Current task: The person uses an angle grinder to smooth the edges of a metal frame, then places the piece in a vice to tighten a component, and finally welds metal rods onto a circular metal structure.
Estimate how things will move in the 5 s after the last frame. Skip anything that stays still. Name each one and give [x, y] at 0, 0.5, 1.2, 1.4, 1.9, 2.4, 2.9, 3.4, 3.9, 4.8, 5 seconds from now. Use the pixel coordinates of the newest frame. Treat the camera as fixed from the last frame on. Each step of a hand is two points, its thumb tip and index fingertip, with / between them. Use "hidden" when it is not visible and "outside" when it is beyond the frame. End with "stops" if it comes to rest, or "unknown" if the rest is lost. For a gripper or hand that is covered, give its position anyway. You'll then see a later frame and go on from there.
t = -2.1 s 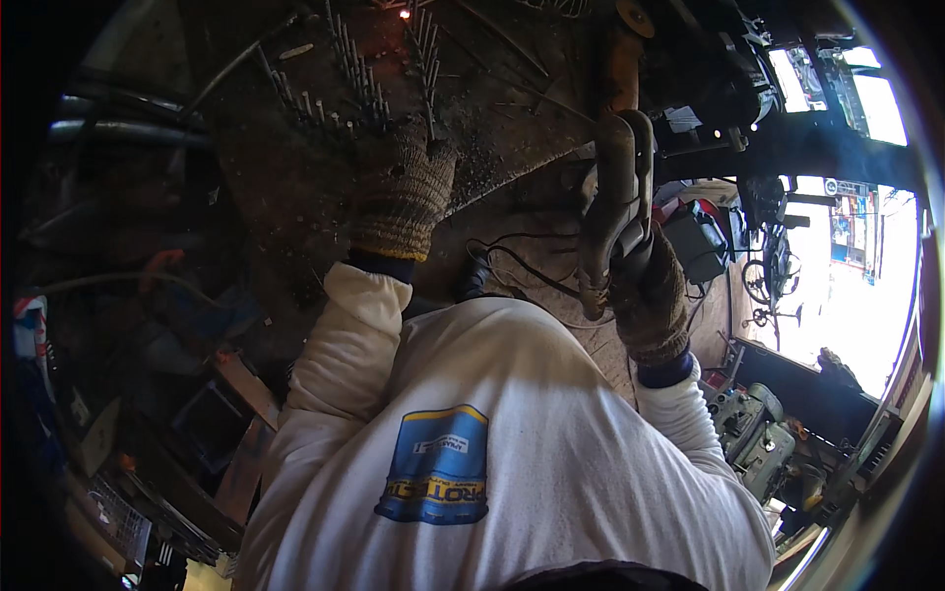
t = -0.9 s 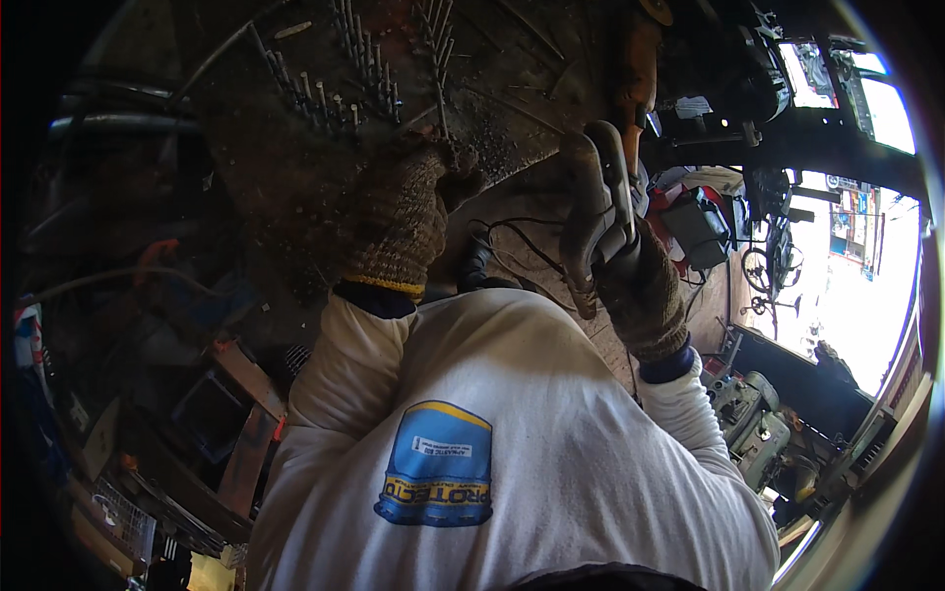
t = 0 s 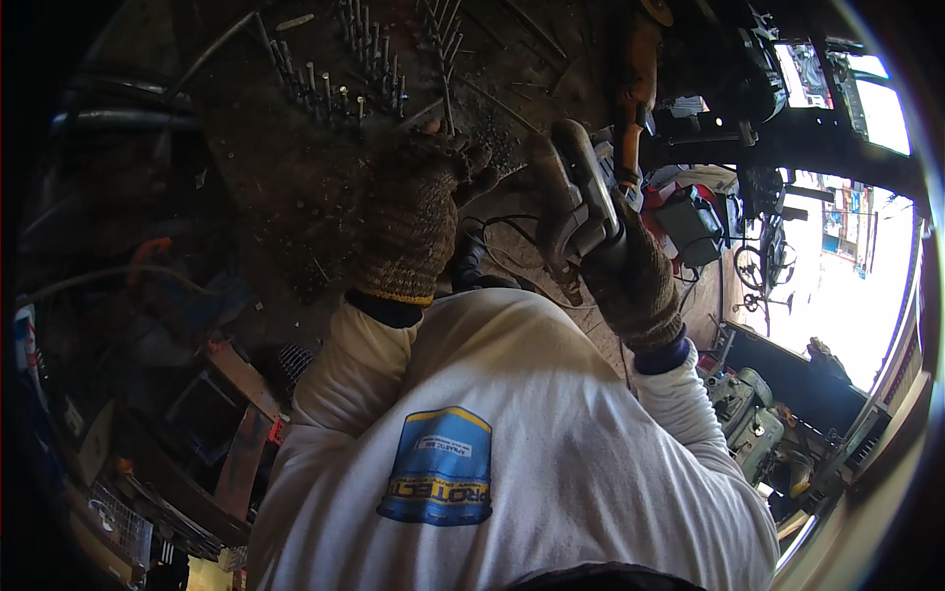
welding electrode holder with electrode: [573, 195] [562, 195] [543, 186] [540, 186] [548, 189] [550, 190] [542, 179] [538, 179] [568, 190] [539, 181] [537, 179]
left hand: [435, 154]/[446, 126] [437, 165]/[443, 127] [446, 176]/[444, 140] [448, 181]/[451, 150] [456, 191]/[450, 148] [453, 169]/[454, 134] [455, 178]/[456, 145] [459, 187]/[467, 154] [458, 165]/[453, 128] [444, 175]/[447, 147] [417, 168]/[436, 140]
right hand: [579, 266]/[606, 194] [581, 262]/[606, 188] [573, 252]/[599, 179] [573, 253]/[599, 182] [575, 248]/[603, 177] [584, 251]/[607, 179] [574, 247]/[598, 175] [572, 250]/[597, 177] [577, 247]/[613, 175] [574, 246]/[597, 176] [569, 247]/[592, 177]

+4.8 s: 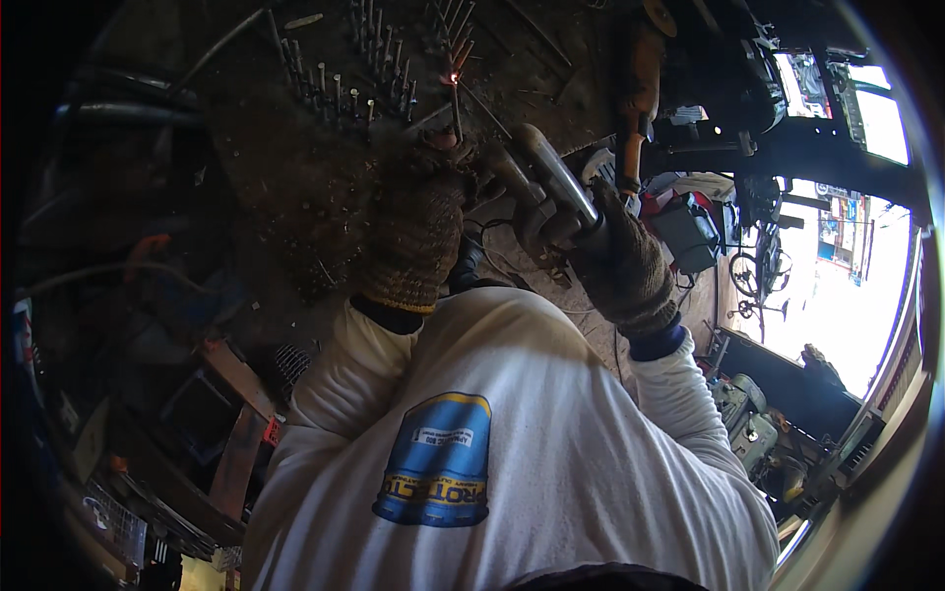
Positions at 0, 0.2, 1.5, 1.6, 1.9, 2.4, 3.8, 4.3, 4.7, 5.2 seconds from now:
welding electrode holder with electrode: [543, 188] [541, 185] [620, 201] [619, 203] [604, 217] [562, 259] [537, 287] [564, 304] [573, 311] [566, 302]
left hand: [449, 179]/[453, 151] [422, 172]/[441, 144] [417, 267]/[418, 263] [417, 269]/[416, 267] [408, 266]/[404, 253] [344, 232]/[345, 202] [378, 338]/[376, 318] [441, 356]/[451, 335] [389, 307]/[408, 280] [383, 278]/[404, 275]
right hand: [576, 252]/[600, 184] [571, 253]/[596, 185] [605, 258]/[621, 222] [601, 261]/[616, 226] [586, 285]/[588, 244] [533, 310]/[562, 238] [507, 336]/[531, 290] [529, 350]/[553, 318] [536, 349]/[558, 323] [518, 336]/[538, 320]

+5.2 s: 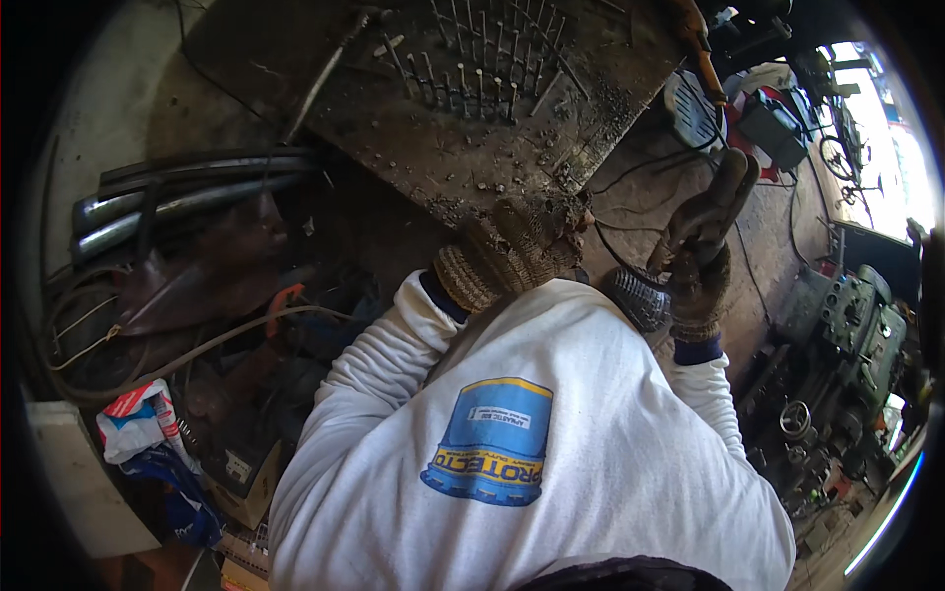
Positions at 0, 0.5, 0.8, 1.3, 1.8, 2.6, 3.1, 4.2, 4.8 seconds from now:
welding electrode holder with electrode: [709, 210] [704, 205] [702, 206] [685, 201] [675, 195] [702, 156] [726, 113] [706, 144] [696, 187]
metal-handled hammer: [323, 74] [323, 74] [323, 74] [323, 74] [323, 74] [323, 74] [323, 74] hidden outside
left hand: [555, 234]/[580, 222] [559, 244]/[579, 226] [554, 238]/[563, 217] [558, 259]/[577, 226] [560, 254]/[570, 227] [621, 228]/[627, 201] [298, 79]/[274, 66] outside outside
right hand: [681, 251]/[693, 232] [670, 252]/[682, 226] [668, 251]/[686, 225] [660, 246]/[671, 220] [655, 239]/[663, 210] [686, 205]/[686, 176] [717, 167]/[714, 135] [687, 195]/[693, 172] [655, 228]/[676, 205]

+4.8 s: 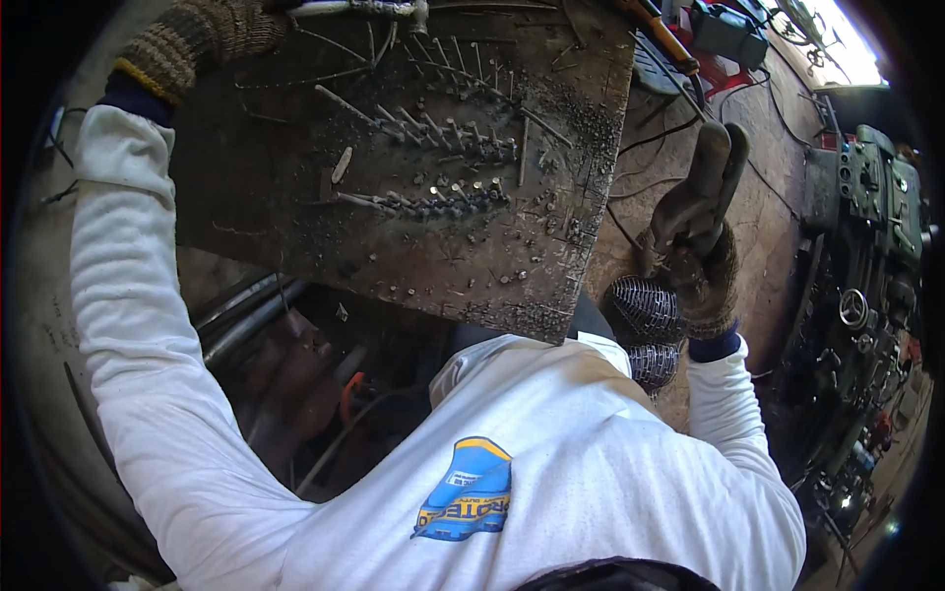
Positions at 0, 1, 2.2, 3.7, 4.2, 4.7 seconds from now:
welding electrode holder with electrode: [701, 189] [688, 210] [686, 210] [687, 218] [684, 219] [642, 265]
metal-handled hammer: [351, 7] [354, 12] [342, 11] [317, 12] [333, 22] [332, 34]
left hand: [268, 4]/outside [273, 14]/outside [261, 44]/[276, 7] [247, 57]/[258, 17] [260, 55]/[277, 13] [257, 75]/[271, 43]
right hand: [675, 250]/[688, 213] [657, 266]/[678, 229] [656, 268]/[674, 229] [663, 276]/[679, 234] [658, 277]/[677, 232] [637, 297]/[649, 238]

